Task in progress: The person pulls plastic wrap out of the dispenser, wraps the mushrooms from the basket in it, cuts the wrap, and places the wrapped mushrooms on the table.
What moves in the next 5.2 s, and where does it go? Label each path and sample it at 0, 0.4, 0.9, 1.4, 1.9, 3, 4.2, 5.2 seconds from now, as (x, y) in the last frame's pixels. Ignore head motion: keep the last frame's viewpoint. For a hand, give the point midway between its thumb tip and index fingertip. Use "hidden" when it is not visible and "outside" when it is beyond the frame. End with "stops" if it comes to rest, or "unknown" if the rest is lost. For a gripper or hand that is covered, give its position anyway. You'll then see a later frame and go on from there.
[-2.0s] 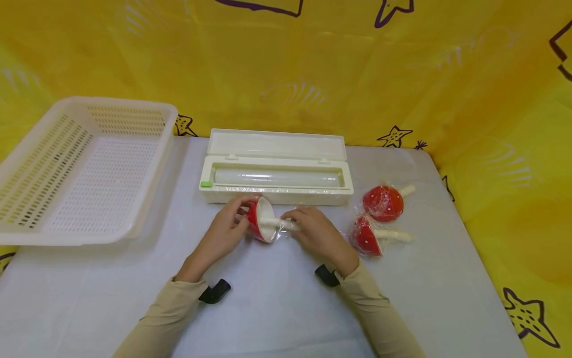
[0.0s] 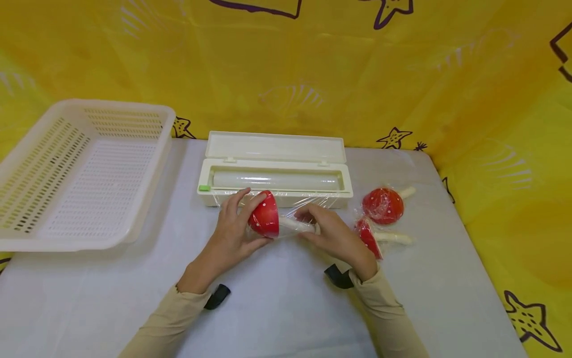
red-capped toy mushroom: (273, 219) (275, 212) (279, 207) (281, 206) (280, 204) (280, 199) (282, 178) (284, 170)
sheet of clear plastic wrap: (280, 211) (281, 208) (281, 205) (282, 204) (282, 202) (283, 199) (286, 181) (289, 175)
left hand: (264, 220) (265, 214) (256, 197) (260, 197) (267, 210) (269, 206) (272, 183) (269, 175)
right hand: (293, 230) (296, 228) (299, 221) (300, 218) (300, 214) (304, 209) (310, 187) (316, 179)

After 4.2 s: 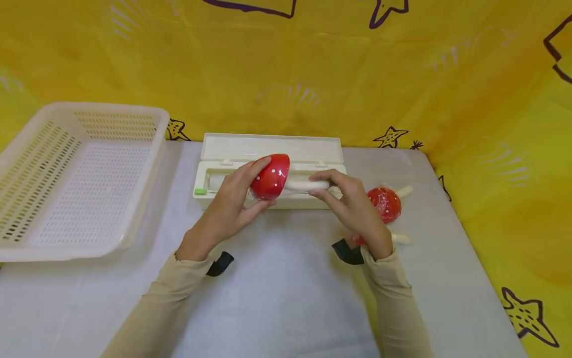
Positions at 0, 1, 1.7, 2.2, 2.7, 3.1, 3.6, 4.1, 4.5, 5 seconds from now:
red-capped toy mushroom: (280, 180) (282, 172) (283, 167) (282, 175) (276, 218) (275, 230) (280, 232) stops
sheet of clear plastic wrap: (283, 183) (286, 176) (288, 173) (284, 180) (284, 212) (283, 217) (281, 219) stops
left hand: (269, 184) (267, 176) (266, 175) (262, 182) (259, 220) (261, 232) (263, 225) (254, 223) (247, 231) (242, 233)
right hand: (308, 189) (314, 180) (316, 176) (315, 184) (307, 229) (297, 243) stops

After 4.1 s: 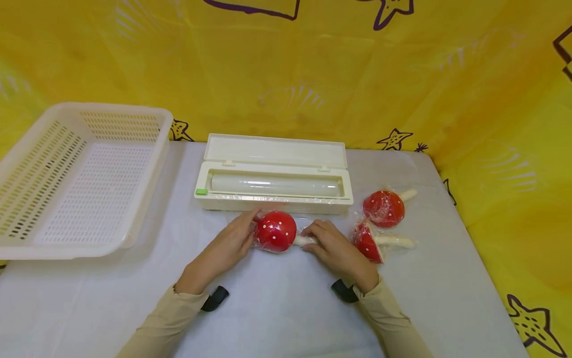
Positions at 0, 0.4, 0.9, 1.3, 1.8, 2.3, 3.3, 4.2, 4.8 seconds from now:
sheet of clear plastic wrap: (281, 224) (281, 224) (279, 224) (253, 231) stops
green slide cutter: (201, 192) (201, 192) (201, 192) (201, 192) (201, 192) (201, 192) (199, 189) (206, 192) (217, 193)
left hand: (255, 224) (249, 233) (244, 234) (225, 207) (202, 189) stops
right hand: (299, 246) (299, 246) (300, 246) (297, 232) (269, 207) (236, 194) (197, 190) (202, 194) (213, 194)

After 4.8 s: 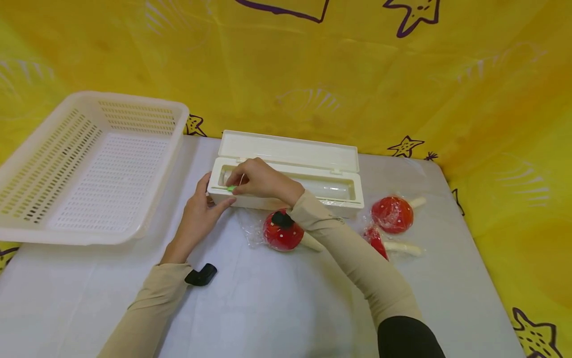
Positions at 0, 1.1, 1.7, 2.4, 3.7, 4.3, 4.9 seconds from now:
green slide cutter: (231, 189) (256, 191) (273, 192) (286, 194) (328, 198) (344, 200) (357, 202)
right hand: (226, 190) (253, 194) (269, 196) (283, 198) (326, 201) (343, 203) (355, 203)

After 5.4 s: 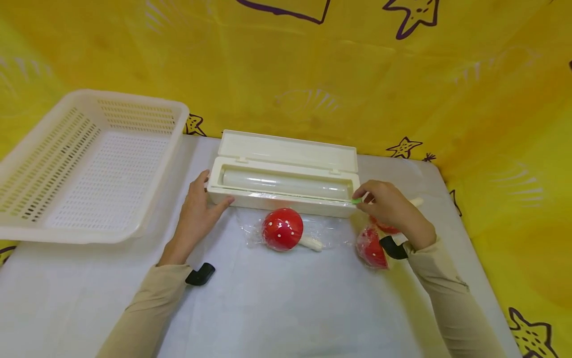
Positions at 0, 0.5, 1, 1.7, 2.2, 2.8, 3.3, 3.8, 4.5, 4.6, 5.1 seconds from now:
left hand: (215, 185) (228, 195) (230, 198) (244, 210) (261, 223) (264, 239) (265, 240) (265, 239) (268, 231) (271, 232) (266, 227)
right hand: (354, 205) (338, 207) (333, 207) (334, 211) (328, 231) (301, 261) (313, 237) (309, 249) (296, 246) (294, 244) (300, 237)

